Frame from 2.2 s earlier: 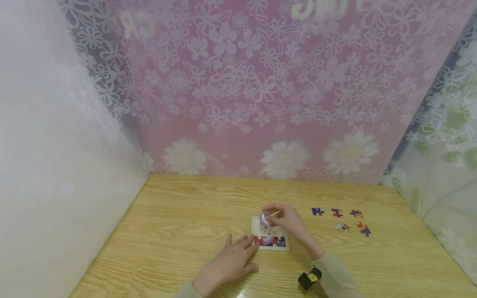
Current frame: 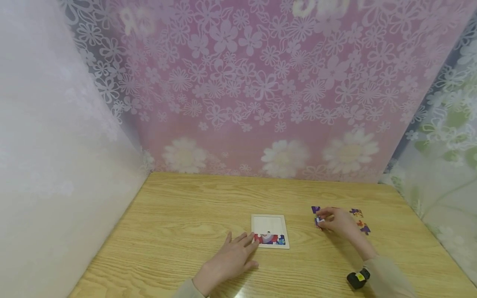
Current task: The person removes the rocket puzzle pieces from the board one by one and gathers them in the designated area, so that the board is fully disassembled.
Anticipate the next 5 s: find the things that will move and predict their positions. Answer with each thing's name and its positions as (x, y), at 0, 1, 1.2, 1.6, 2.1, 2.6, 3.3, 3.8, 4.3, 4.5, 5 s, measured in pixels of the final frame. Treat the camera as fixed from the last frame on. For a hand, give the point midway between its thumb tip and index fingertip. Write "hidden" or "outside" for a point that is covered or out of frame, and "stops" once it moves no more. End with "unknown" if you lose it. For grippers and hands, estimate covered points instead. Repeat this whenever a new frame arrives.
red and blue puzzle piece: (279, 239) (279, 239) (279, 239) (279, 239) (279, 239) (279, 239) (280, 240) (280, 240) (281, 233) (280, 227) (292, 225)
right hand: (321, 218) (313, 213) (308, 215) (299, 219) (289, 226) (286, 230) (282, 234) (283, 236) (282, 229) (284, 224) (295, 220)

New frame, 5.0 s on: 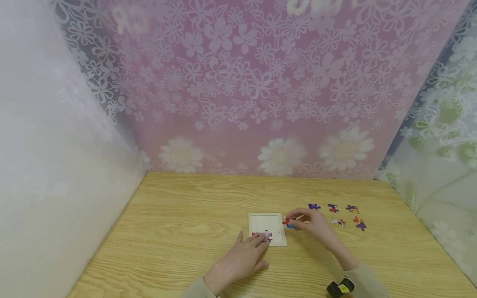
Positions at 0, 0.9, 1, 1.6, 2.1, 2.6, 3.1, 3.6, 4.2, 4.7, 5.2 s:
red and blue puzzle piece: (289, 223) (340, 225) (347, 226) (362, 238) (370, 241) stops
right hand: (292, 218) (342, 221) (350, 222) (368, 231) (374, 234) (372, 232) (367, 219) (341, 211) (306, 210) (280, 219) (274, 228)

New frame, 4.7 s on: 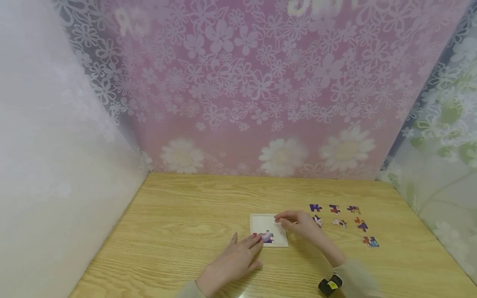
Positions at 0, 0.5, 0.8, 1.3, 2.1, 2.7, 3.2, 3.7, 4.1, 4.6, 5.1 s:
white and purple puzzle piece: (268, 237) (268, 237) (268, 237) (267, 237) (265, 239) (266, 238) (274, 223) (287, 223) (314, 226) (341, 230) (348, 242)
right hand: (282, 218) (275, 228) (274, 228) (272, 227) (271, 234) (270, 233) (277, 217) (290, 216) (317, 218) (342, 222) (348, 234)

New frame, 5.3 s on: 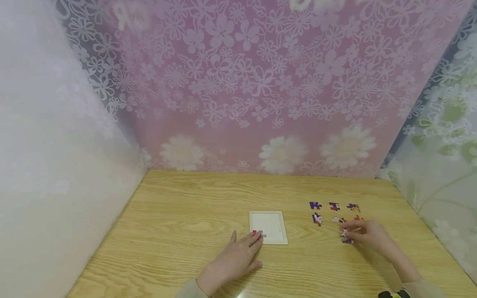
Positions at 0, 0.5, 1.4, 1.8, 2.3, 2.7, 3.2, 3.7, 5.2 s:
red puzzle piece with pale tab: (257, 233) (257, 233) (257, 233) (257, 233) (257, 233) (257, 233) (257, 233) (258, 235) (276, 218)
right hand: (346, 229) (346, 230) (338, 215) (323, 213) (303, 210) (282, 215) (267, 225) (263, 228) (278, 214)

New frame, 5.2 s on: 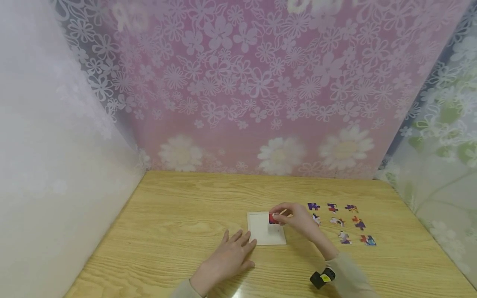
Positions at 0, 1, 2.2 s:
red puzzle piece with pale tab: (274, 219) (317, 224) (321, 235)
right hand: (276, 215) (318, 221) (322, 235)

